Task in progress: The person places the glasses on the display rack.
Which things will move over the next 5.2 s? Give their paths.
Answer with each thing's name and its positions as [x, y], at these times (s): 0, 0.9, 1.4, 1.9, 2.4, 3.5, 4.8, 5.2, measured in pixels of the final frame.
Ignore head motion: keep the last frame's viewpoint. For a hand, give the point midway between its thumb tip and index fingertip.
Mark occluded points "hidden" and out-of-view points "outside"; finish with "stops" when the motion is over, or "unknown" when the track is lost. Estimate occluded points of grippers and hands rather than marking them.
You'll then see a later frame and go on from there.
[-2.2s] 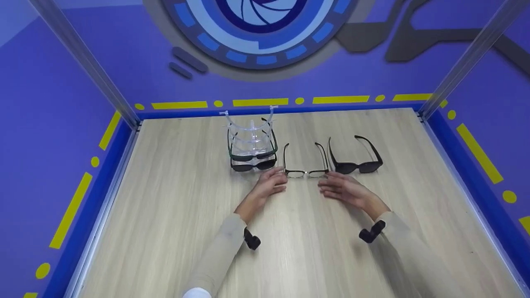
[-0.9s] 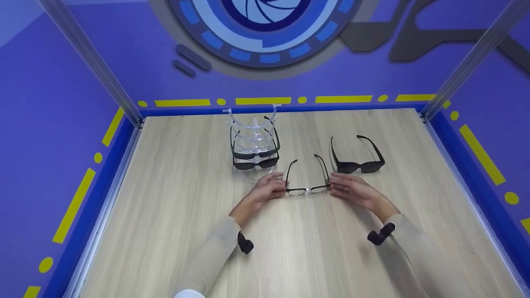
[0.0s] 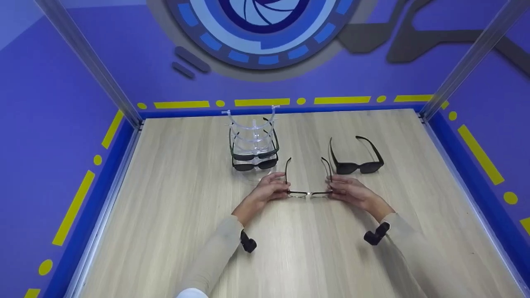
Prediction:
thin black-framed clear eyeglasses: [308, 194] [313, 194] [318, 191] [317, 186] [312, 185] [297, 183] [279, 180] [275, 178]
left hand: [290, 184] [292, 185] [294, 181] [292, 175] [287, 174] [270, 171] [252, 170] [247, 168]
right hand: [331, 185] [338, 181] [344, 176] [346, 172] [341, 171] [327, 167] [309, 163] [304, 161]

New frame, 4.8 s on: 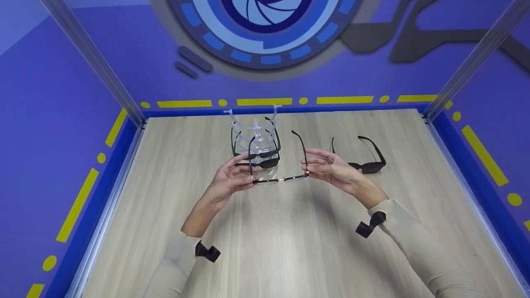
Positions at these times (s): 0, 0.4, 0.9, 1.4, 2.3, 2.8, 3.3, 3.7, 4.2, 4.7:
thin black-framed clear eyeglasses: [281, 180] [276, 177] [270, 170] [266, 163] [258, 151] [258, 142] stops
left hand: [254, 169] [249, 168] [244, 161] [241, 155] [233, 144] [233, 136] [234, 136] [234, 138] [234, 139] [228, 141]
right hand: [310, 163] [306, 161] [300, 154] [297, 150] [287, 138] [286, 133] [284, 134] [285, 136] [285, 137] [292, 138]

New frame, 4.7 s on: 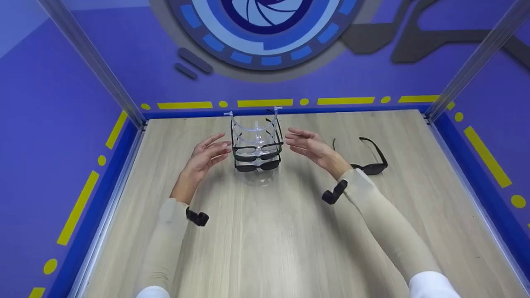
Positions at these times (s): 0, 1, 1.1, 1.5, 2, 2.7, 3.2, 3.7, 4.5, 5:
left hand: [228, 142] [240, 174] [244, 175] [265, 180] [293, 179] [317, 177] [328, 170] [332, 165] [337, 168] [336, 169]
right hand: [292, 139] [321, 159] [325, 160] [343, 156] [374, 153] [402, 159] [400, 161] [394, 160] [391, 163] [388, 164]

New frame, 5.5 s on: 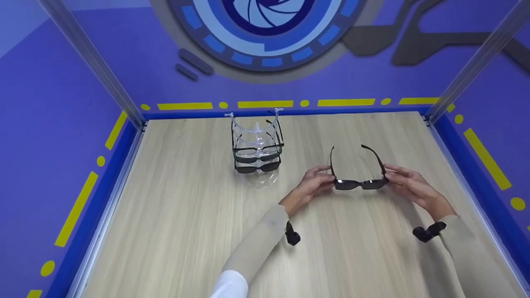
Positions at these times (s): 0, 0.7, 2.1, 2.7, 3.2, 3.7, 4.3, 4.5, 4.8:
thick black-framed sunglasses: [360, 184] [354, 197] [331, 196] [322, 193] [319, 187] [318, 180] [311, 173] [309, 172] [304, 167]
left hand: [335, 176] [328, 184] [302, 181] [292, 176] [288, 172] [284, 166] [278, 157] [275, 157] [270, 152]
right hand: [387, 174] [382, 183] [361, 181] [355, 178] [352, 172] [352, 164] [346, 156] [345, 156] [340, 152]

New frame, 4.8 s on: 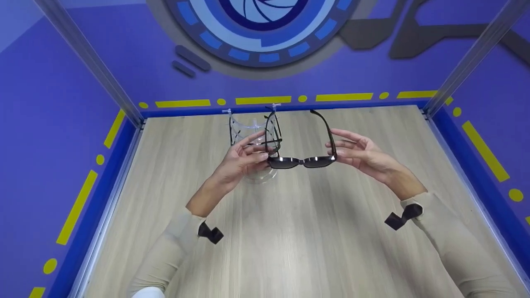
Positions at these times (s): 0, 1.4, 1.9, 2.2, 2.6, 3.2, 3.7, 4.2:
thick black-framed sunglasses: [301, 161] [266, 136] [256, 134] stops
left hand: [268, 147] [235, 126] [226, 126] [223, 125] [225, 123] stops
right hand: [337, 146] [301, 120] [290, 120] [285, 119] [286, 115] [289, 117] [288, 121] [288, 122]

